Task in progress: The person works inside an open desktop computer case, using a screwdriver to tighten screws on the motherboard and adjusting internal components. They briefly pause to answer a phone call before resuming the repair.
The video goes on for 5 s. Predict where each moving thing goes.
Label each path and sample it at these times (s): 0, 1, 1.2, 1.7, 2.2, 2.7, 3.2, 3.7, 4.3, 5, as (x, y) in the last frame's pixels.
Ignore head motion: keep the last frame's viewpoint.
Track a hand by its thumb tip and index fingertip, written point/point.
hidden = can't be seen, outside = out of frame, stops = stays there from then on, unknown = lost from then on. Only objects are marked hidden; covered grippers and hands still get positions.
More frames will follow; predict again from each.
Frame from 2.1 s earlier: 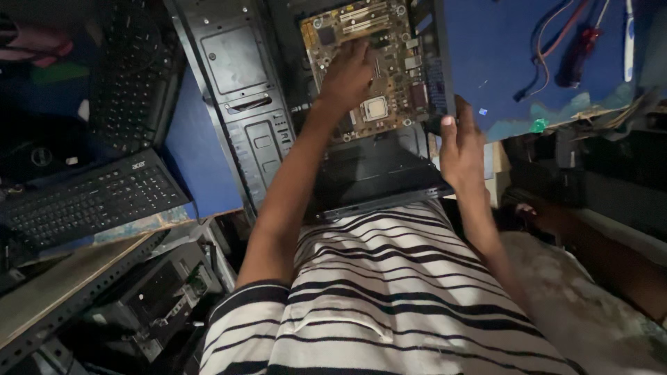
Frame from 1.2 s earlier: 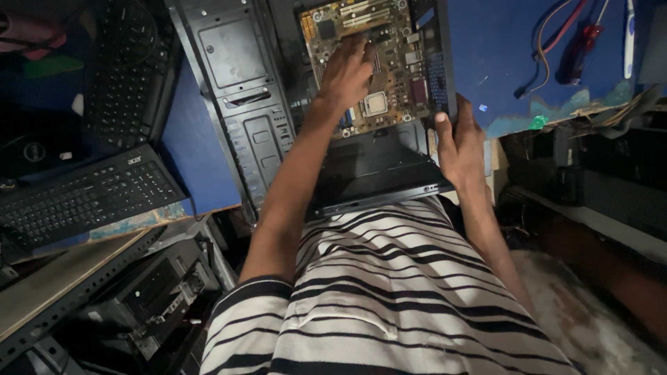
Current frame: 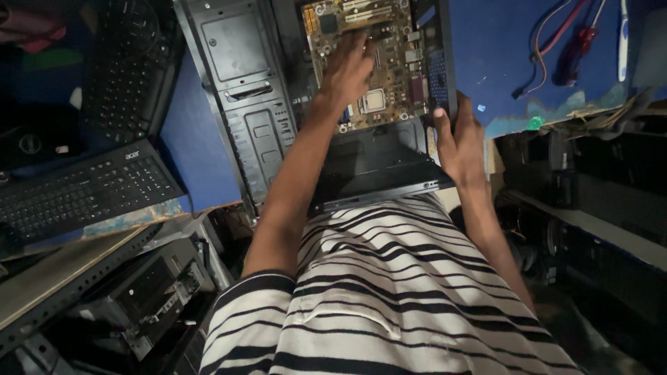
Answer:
black desktop computer case: (315, 92) (319, 94) (328, 92) (340, 90) (334, 90) (335, 93) (355, 84) (358, 77) (359, 81) (353, 83)
brown motherboard: (365, 64) (363, 63) (368, 63) (372, 63) (369, 64) (368, 67) (378, 63) (376, 60) (368, 49) (371, 64)
left hand: (363, 82)/(370, 43) (363, 68)/(368, 37) (364, 73)/(374, 65) (374, 72)/(380, 64) (374, 75)/(377, 65) (365, 80)/(378, 53) (382, 60)/(384, 47) (383, 62)/(389, 42) (364, 50)/(372, 27) (370, 77)/(377, 62)
right hand: (440, 106)/(452, 88) (447, 102)/(446, 88) (449, 104)/(451, 92) (436, 115)/(439, 110) (438, 129)/(438, 116) (418, 69)/(417, 50) (426, 63)/(417, 37) (428, 61)/(426, 37) (429, 65)/(431, 45) (427, 64)/(429, 42)

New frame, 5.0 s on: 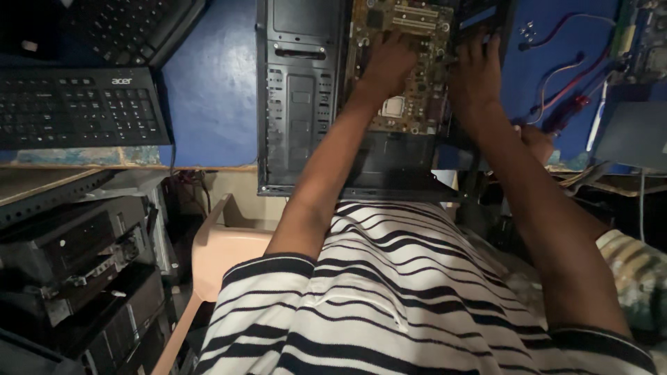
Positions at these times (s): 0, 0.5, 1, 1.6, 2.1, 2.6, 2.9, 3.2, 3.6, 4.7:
black desktop computer case: (372, 80) (368, 80) (368, 82) (367, 85) (369, 84) (369, 84) (368, 85) (366, 83) (360, 84) (359, 90)
left hand: (394, 79)/(404, 66) (393, 72)/(411, 48) (401, 71)/(407, 69) (403, 84)/(410, 65) (397, 72)/(409, 70) (400, 76)/(406, 71) (401, 77)/(406, 74) (396, 73)/(407, 64) (405, 73)/(401, 35) (358, 59)/(361, 63)
right hand: (453, 81)/(458, 61) (446, 77)/(451, 57) (449, 86)/(456, 61) (491, 113)/(508, 96) (467, 123)/(477, 111) (466, 123)/(479, 114) (465, 119)/(492, 113) (465, 121)/(471, 109) (461, 125)/(466, 109) (462, 129)/(462, 113)

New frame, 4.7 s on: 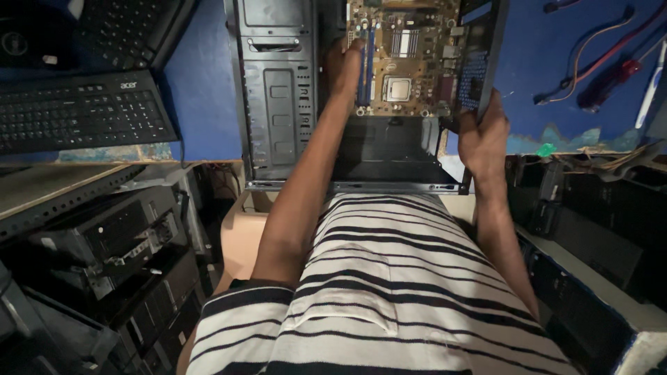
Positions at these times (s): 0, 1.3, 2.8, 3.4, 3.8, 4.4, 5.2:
black desktop computer case: (362, 75) (358, 76) (354, 84) (356, 84) (356, 82) (354, 79) (352, 63)
brown motherboard: (402, 50) (400, 53) (403, 58) (405, 59) (406, 56) (401, 56) (406, 33)
left hand: (360, 42)/(364, 45) (368, 53)/(367, 54) (359, 37)/(364, 51) (370, 41)/(359, 51) (371, 42)/(367, 45) (362, 40)/(363, 31) (355, 35)/(350, 10)
right hand: (468, 113)/(469, 95) (467, 87)/(479, 63) (475, 65)/(481, 49) (477, 70)/(478, 55) (476, 69)/(488, 55) (476, 63)/(479, 48) (472, 71)/(471, 46)

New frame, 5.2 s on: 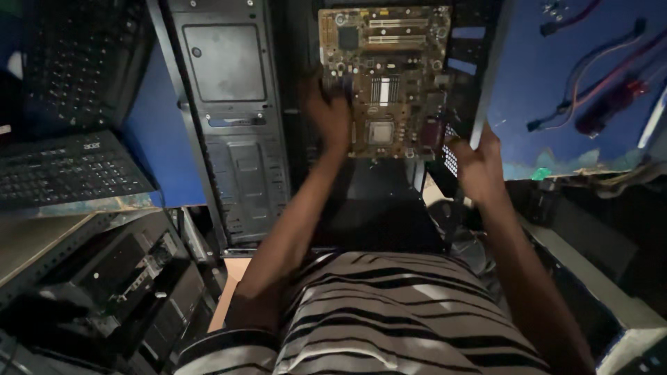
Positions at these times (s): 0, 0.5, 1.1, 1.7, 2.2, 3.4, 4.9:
black desktop computer case: (331, 120) (334, 119) (330, 120) (331, 123) (336, 122) (312, 109) (313, 64)
brown motherboard: (385, 84) (385, 87) (382, 86) (382, 90) (386, 91) (374, 87) (323, 73)
left hand: (331, 92)/(322, 67) (338, 81)/(326, 71) (331, 31)/(329, 27) (335, 45)/(326, 36) (351, 73)/(345, 80) (438, 94)/(398, 51) (343, 94)/(346, 71)
right hand: (455, 143)/(453, 115) (455, 142)/(453, 112) (451, 142)/(450, 116) (455, 149)/(449, 118) (457, 140)/(456, 120) (462, 113)/(428, 103) (460, 76)/(420, 55)

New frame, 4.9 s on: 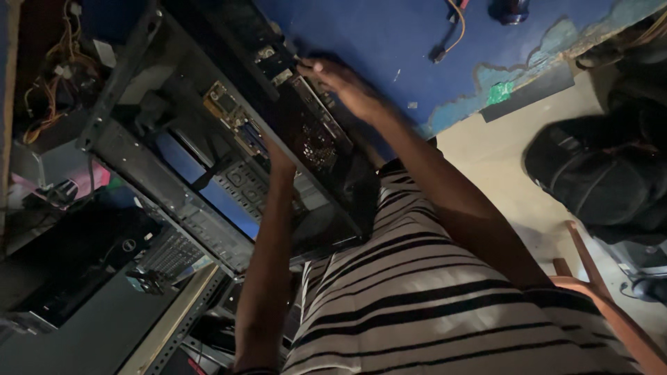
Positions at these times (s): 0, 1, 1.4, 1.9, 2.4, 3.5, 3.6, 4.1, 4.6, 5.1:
black desktop computer case: (235, 141) (227, 134) (224, 147) (194, 228) (168, 254) (176, 258) (175, 258) (175, 257) (180, 254) (182, 251)
brown motherboard: (266, 125) (253, 117) (242, 136) (205, 180) (192, 198) (185, 173) (184, 173) (186, 172) (187, 176) (194, 172)
left hand: (292, 126)/(283, 108) (296, 125)/(283, 108) (289, 159)/(268, 131) (213, 271)/(211, 230) (199, 296)/(200, 255) (207, 273)/(213, 239) (209, 272)/(215, 238) (211, 270)/(220, 238) (211, 259)/(221, 229) (219, 262)/(231, 235)
right hand: (319, 71)/(300, 67) (321, 98)/(313, 74) (311, 109)/(308, 91) (277, 192)/(264, 167) (253, 239)/(239, 204) (248, 249)/(241, 214) (248, 247)/(240, 213) (248, 245)/(244, 213) (250, 240)/(247, 213) (251, 236)/(251, 209)

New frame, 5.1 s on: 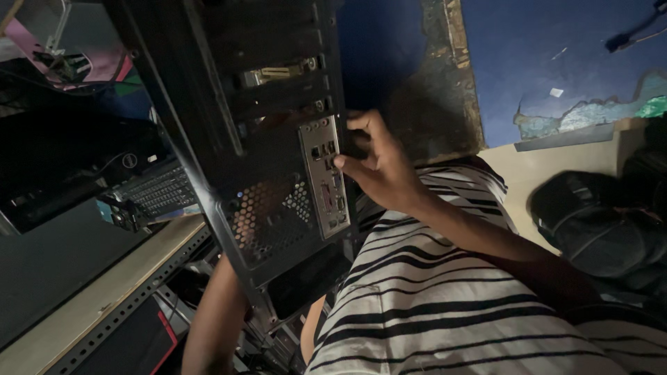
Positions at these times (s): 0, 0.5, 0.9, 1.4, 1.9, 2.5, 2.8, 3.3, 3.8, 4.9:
black desktop computer case: (245, 152) (249, 149) (251, 151) (256, 159) (258, 175) (264, 176) (259, 171) (274, 155) (302, 121) (309, 115)
brown motherboard: (276, 76) (277, 72) (279, 74) (274, 84) (295, 99) (290, 101) (286, 94) (301, 110) (337, 80) (361, 61)
left hand: (268, 180)/(284, 159) (270, 170)/(287, 150) (262, 151)/(281, 133) (247, 156)/(266, 139) (231, 165)/(252, 150) (235, 166)/(257, 154) (235, 163)/(258, 152) (283, 159)/(307, 157) (360, 77)/(378, 59) (312, 72)/(320, 69)
right hand: (335, 158)/(343, 131) (338, 158)/(348, 127) (341, 143)/(350, 129) (322, 138)/(334, 129) (320, 164)/(332, 166) (328, 156)/(333, 166) (324, 148)/(345, 162) (348, 114)/(364, 123) (410, 49)/(412, 54) (405, 81)/(424, 8)

